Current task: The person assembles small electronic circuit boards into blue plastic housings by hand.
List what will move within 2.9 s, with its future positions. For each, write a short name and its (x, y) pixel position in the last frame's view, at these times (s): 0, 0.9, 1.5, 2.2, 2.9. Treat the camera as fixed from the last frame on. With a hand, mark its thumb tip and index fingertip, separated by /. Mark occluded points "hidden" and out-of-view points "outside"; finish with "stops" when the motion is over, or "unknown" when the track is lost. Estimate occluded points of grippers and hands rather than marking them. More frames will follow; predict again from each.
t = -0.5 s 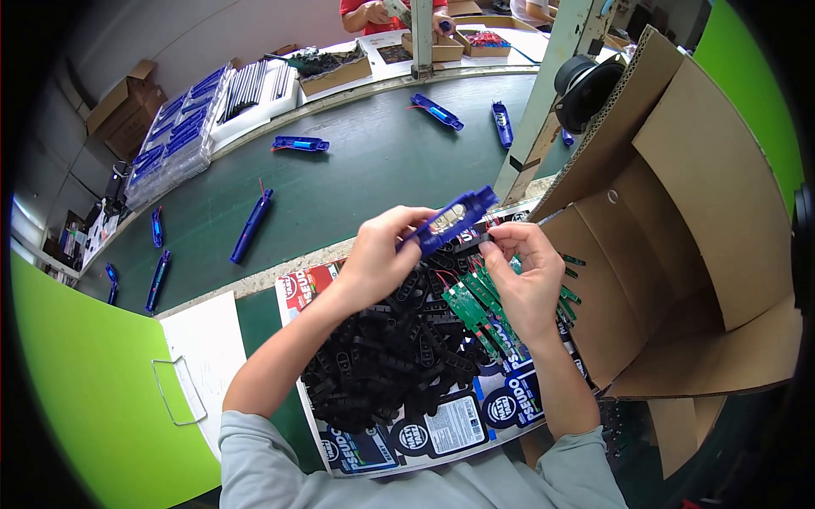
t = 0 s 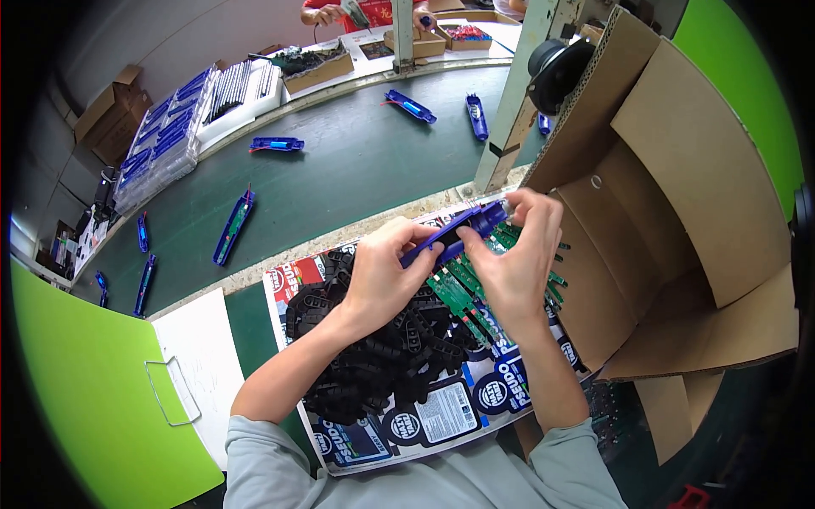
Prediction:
blue plastic housing: (455, 232) (423, 233) (465, 252) (469, 260) (461, 262)
black plastic button insert: (443, 226) (424, 229) (470, 245) (477, 253) (469, 252)
green circuit board with red wires: hidden (450, 282) (478, 280) (478, 286) (518, 246)
left hand: (435, 249)/(432, 233) (412, 245)/(414, 238) (460, 258)/(462, 253) (464, 265)/(469, 259) (461, 261)/(461, 257)
right hand: (469, 230)/(508, 194) (458, 277)/(463, 273) (478, 248)/(475, 245) (478, 252)/(475, 247) (517, 242)/(523, 227)

